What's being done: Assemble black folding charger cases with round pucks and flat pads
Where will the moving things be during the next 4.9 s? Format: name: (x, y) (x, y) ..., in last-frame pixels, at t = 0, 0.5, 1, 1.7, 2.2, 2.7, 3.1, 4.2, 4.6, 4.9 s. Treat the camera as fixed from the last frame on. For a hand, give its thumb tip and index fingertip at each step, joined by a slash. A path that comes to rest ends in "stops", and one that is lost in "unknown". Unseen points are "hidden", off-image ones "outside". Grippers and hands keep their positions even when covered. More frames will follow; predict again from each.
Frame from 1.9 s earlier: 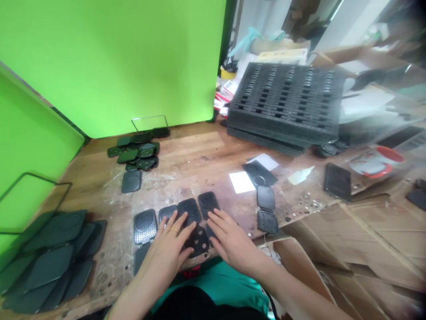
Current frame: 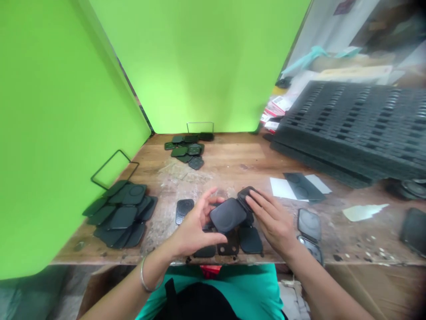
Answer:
black folding charger case: (236, 210) (273, 214) (266, 221) (260, 225) (264, 217) stops
black folding charger case: (193, 161) (193, 161) (193, 161) (193, 161) (193, 161) (184, 160) (247, 214) (253, 232) (260, 235) (300, 207)
left hand: (226, 241)/(217, 190) (229, 221)/(234, 210) (251, 235)/(250, 213) (243, 220)/(240, 199) (197, 169)/(194, 162) (174, 162)/(178, 159) (225, 224)/(246, 224) (255, 241)/(250, 230) (252, 246)/(252, 240) (261, 252)/(266, 244)
right hand: (257, 211)/(246, 197) (283, 220)/(280, 210) (265, 220)/(261, 205) (254, 223)/(254, 202) (256, 222)/(252, 212) (250, 221)/(243, 216) (263, 185)/(249, 184) (242, 213)/(247, 194) (249, 212)/(233, 205) (281, 203)/(283, 191)

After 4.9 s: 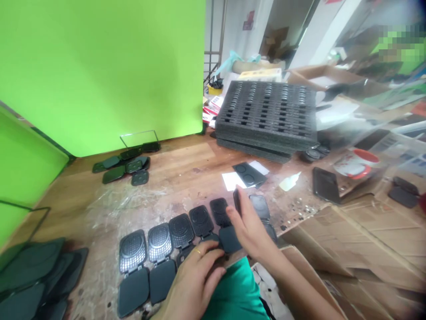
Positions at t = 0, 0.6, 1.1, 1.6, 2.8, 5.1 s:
black folding charger case: (238, 209) (236, 211) (234, 212) (238, 224) stops
black folding charger case: (263, 220) (263, 220) (263, 220) (263, 220) (202, 238) (263, 208)
left hand: (222, 265)/(227, 252) (232, 244)/(225, 216) (231, 243)/(224, 217) (225, 242)/(223, 215) (165, 214)/(184, 208) (128, 176)/(133, 180)
right hand: (228, 206)/(231, 189) (233, 208)/(235, 198) (230, 213)/(227, 200) (233, 212)/(229, 197) (227, 262)/(210, 252) (247, 226)/(238, 217)

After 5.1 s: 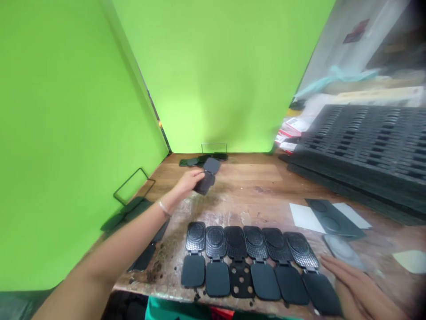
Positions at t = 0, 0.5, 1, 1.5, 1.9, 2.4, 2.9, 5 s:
black folding charger case: (347, 258) (347, 258) (347, 258) (347, 258) (347, 258) (347, 258) hidden (363, 273)
black folding charger case: (208, 175) (256, 223) (248, 238) (242, 240) (274, 258) (378, 271) (385, 267) (385, 267)
left hand: (207, 173)/(208, 177) (234, 217)/(235, 216) (229, 212)/(236, 210) (241, 224)/(236, 209) (272, 245)/(257, 223) (243, 240)/(239, 232) (205, 240)/(208, 231) (334, 265)/(348, 246)
right hand: (328, 276)/(314, 258) (277, 234)/(270, 228) (271, 272)/(259, 258) (265, 280)/(250, 264) (275, 279)/(279, 241) (378, 271)/(383, 246) (310, 248)/(305, 237) outside

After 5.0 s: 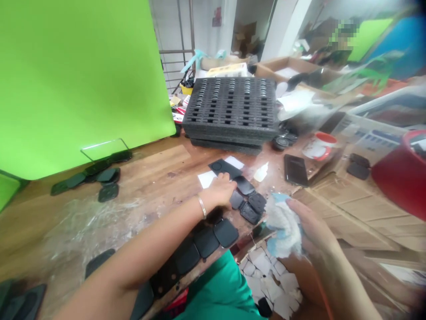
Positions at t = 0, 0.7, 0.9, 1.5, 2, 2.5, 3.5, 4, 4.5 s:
black folding charger case: (242, 205) (223, 220) (220, 226) (210, 219) (207, 224) (204, 229) (198, 235) (195, 238) (194, 241)
blue and white cloth: (283, 225) (260, 186) (219, 196) (227, 187) (200, 200) (243, 192) (217, 198) (199, 205) (190, 212)
left hand: (229, 212)/(234, 192) (227, 190)/(224, 192) (216, 178)/(223, 188) (223, 228)/(221, 198) (219, 229)/(224, 208) (213, 238)/(214, 204) (193, 209)/(213, 224) (196, 209)/(207, 228) (197, 207)/(210, 219)
right hand: (284, 201)/(282, 201) (280, 180)/(254, 179) (215, 215)/(212, 192) (224, 198)/(216, 187) (195, 223)/(180, 201) (255, 168)/(234, 174) (217, 174)/(221, 191) (196, 196)/(197, 201) (192, 203)/(190, 204)

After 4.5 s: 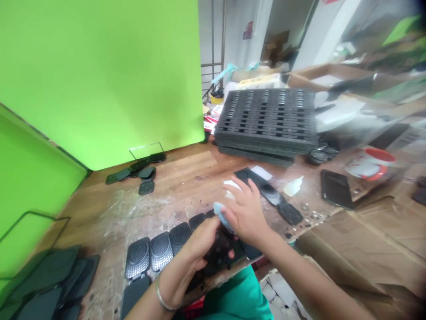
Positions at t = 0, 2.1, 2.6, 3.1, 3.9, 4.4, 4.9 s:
black folding charger case: (225, 241) (208, 194) stops
black folding charger case: (281, 203) (228, 243) (231, 243) (236, 247) (258, 251) (273, 215) (292, 210)
blue and white cloth: (222, 213) (249, 202) (243, 202) (239, 203) (264, 203) (298, 214) (305, 205)
left hand: (228, 210)/(240, 224) (217, 206)/(250, 229) (232, 211)/(248, 233) (241, 216)/(251, 235) (254, 211)/(269, 244) (269, 203)/(265, 193) (210, 199)/(204, 195)
right hand: (225, 205)/(221, 206) (250, 186)/(248, 198) (241, 191)/(241, 203) (235, 204)/(229, 208) (264, 196)/(264, 209) (300, 195)/(305, 210) (320, 196)/(312, 196)

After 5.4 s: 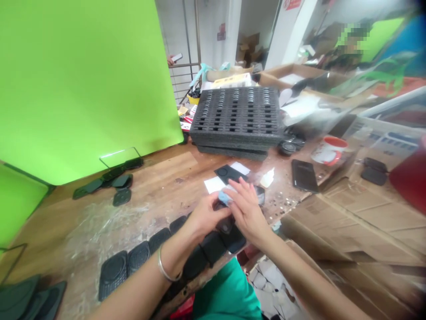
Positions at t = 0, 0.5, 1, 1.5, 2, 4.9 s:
black folding charger case: (225, 216) (231, 198) (243, 207) (253, 215) (246, 210) hidden
black folding charger case: (259, 199) (259, 199) (260, 199) (266, 202) (268, 204) hidden
blue and white cloth: (226, 197) (301, 187) (295, 187) (295, 187) (295, 187) hidden
small white glue bottle: (267, 179) (267, 179) (267, 179) (267, 179) (267, 179) (204, 199)
left hand: (231, 208)/(230, 194) (239, 203)/(234, 193) unknown
right hand: (236, 197)/(230, 186) (296, 183)/(301, 180) (261, 212)/(253, 202) (273, 206)/(267, 206) (265, 207)/(260, 203) (191, 219)/(193, 209)

